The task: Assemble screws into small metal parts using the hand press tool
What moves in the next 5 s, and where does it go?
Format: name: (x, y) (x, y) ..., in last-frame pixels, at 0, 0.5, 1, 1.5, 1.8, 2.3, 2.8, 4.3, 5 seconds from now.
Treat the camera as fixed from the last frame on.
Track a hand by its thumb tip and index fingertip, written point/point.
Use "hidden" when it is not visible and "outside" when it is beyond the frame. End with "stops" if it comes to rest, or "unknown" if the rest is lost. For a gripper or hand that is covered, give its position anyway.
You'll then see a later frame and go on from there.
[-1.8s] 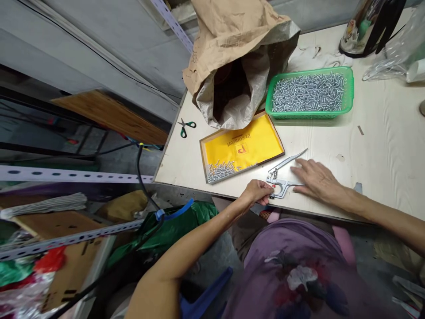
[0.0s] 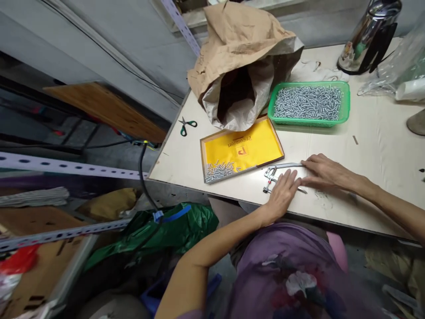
small silver screw part: (268, 185) (272, 164) (279, 132) hidden hidden hidden hidden hidden hidden
small silver screw part: hidden hidden hidden hidden (261, 175) (272, 185) (272, 189) hidden (267, 190)
left hand: (292, 187)/(299, 180) (295, 194)/(305, 187) (277, 178)/(283, 174) (230, 161)/(232, 166) (257, 174)/(258, 176) (272, 185)/(269, 190) (271, 190)/(271, 195) (292, 184)/(290, 183) (293, 193)/(302, 187)
right hand: (300, 179)/(300, 168) (274, 180)/(274, 185) (277, 130)/(275, 133) (292, 182)/(293, 185) (294, 187)/(294, 189) (300, 184)/(298, 188) (293, 189)/(290, 167) (298, 180)/(300, 184) (286, 167)/(285, 169)

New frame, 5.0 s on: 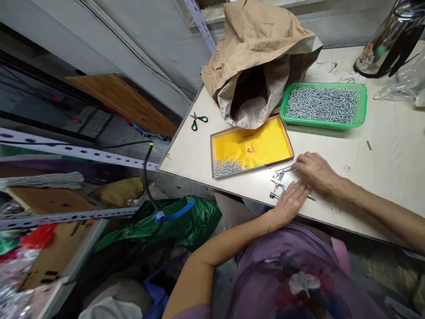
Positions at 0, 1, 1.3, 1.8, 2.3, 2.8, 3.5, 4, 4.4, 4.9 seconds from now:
silver hand press pliers: (283, 182) (286, 183) (288, 180) (289, 181) (289, 181) (289, 183) (289, 184) (289, 184) (295, 184) (299, 182)
small silver screw part: hidden hidden (266, 168) (279, 190) (278, 190) (278, 194) (279, 196) (278, 196) hidden hidden
right hand: (296, 169)/(294, 171) (297, 168)/(293, 165) (303, 189)/(298, 190) (305, 186)/(302, 189) (305, 186)/(301, 190) (305, 186)/(300, 190) (299, 190)/(297, 183) (298, 189)/(295, 167) (299, 188)/(298, 174) (307, 184)/(307, 179)

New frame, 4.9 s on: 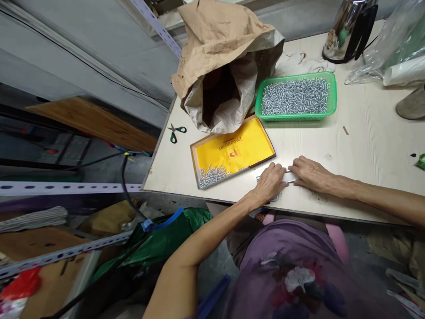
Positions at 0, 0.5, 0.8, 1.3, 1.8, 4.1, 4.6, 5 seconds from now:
silver hand press pliers: (282, 178) (274, 176) (272, 182) (274, 174) (266, 183) hidden (273, 184) (272, 185)
small silver screw part: hidden hidden (267, 192) (272, 157) (280, 102) hidden hidden hidden
left hand: (286, 183)/(284, 175) (286, 178)/(285, 166) (297, 193)/(300, 182) (295, 194)/(301, 185) (226, 165)/(225, 167) (264, 193)/(265, 197) (266, 195)/(266, 198) (266, 197)/(267, 199)
right hand: (293, 177)/(292, 172) (292, 178)/(289, 166) (292, 155)/(294, 157) (263, 190)/(265, 195) (274, 107)/(275, 110) unknown

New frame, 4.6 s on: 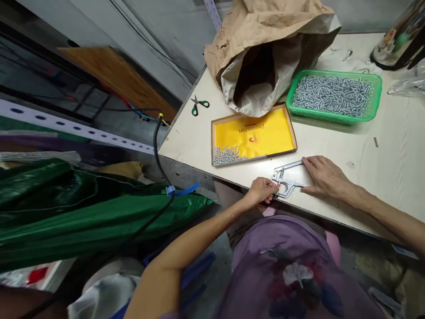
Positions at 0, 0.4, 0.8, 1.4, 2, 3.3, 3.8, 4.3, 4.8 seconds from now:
left hand: (278, 189)/(278, 191) (277, 190)/(277, 193) (277, 189)/(275, 194) (300, 182)/(304, 169) (302, 181)/(310, 175) (236, 146)/(238, 149) (277, 178)/(277, 181) (281, 181)/(277, 184) (281, 185)/(277, 189)
right hand: (298, 186)/(298, 158) (298, 187)/(298, 160) (300, 186)/(299, 167) (307, 181)/(305, 172) (310, 174)/(308, 165) (314, 125)/(310, 128) (303, 183)/(303, 184) (305, 182)/(303, 185) (301, 186)/(300, 166)

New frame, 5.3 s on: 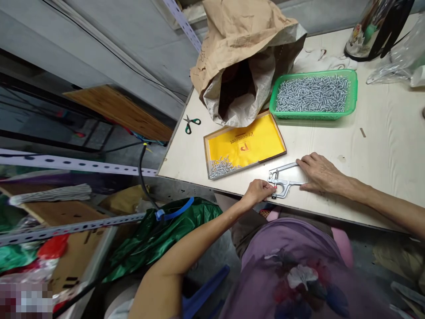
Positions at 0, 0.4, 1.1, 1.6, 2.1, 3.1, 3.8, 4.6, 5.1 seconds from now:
silver hand press pliers: (282, 180) (278, 177) (278, 177) (276, 174) (276, 177) (276, 171) (280, 179) stops
small silver screw part: (275, 189) hidden hidden (270, 187) (270, 187) (258, 149) hidden hidden hidden
left hand: (275, 189)/(272, 194) (295, 180)/(296, 172) (299, 176)/(295, 174) (299, 190)/(302, 178) (303, 192)/(306, 183) (279, 179)/(281, 174) (222, 157)/(225, 159) (274, 187)/(273, 190) (273, 190)/(271, 194)
right hand: (297, 184)/(294, 164) (296, 184)/(290, 167) (297, 174)/(301, 175) (298, 174)/(292, 168) (298, 163)/(291, 161) (264, 149)/(265, 151) (293, 185)/(295, 187) (297, 182)/(296, 187) (298, 183)/(296, 189)

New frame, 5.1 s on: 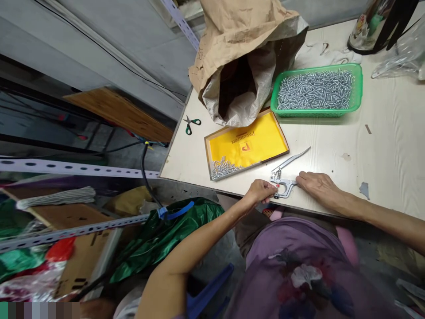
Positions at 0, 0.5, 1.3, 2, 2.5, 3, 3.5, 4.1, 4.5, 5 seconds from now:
silver hand press pliers: (286, 179) (285, 181) (297, 177) (288, 173) (283, 179) (287, 176) (284, 181) (289, 179) stops
small silver screw part: (277, 189) (278, 191) hidden hidden (279, 188) (262, 179) hidden hidden hidden hidden
left hand: (278, 190)/(276, 194) (277, 193)/(277, 197) (299, 187)/(304, 166) (303, 177)/(303, 172) (305, 189)/(311, 188) (299, 185)/(301, 179) (222, 157)/(225, 157) (279, 185)/(279, 187) (281, 185)/(280, 190) (281, 188)/(281, 191)
right hand: (303, 183)/(302, 189) (298, 188)/(291, 159) (307, 188)/(301, 168) (305, 177)/(308, 170) (294, 165)/(293, 167) (263, 175)/(265, 181) (301, 138)/(296, 137) (302, 183)/(304, 186) (305, 183)/(303, 186) (306, 184)/(305, 188)

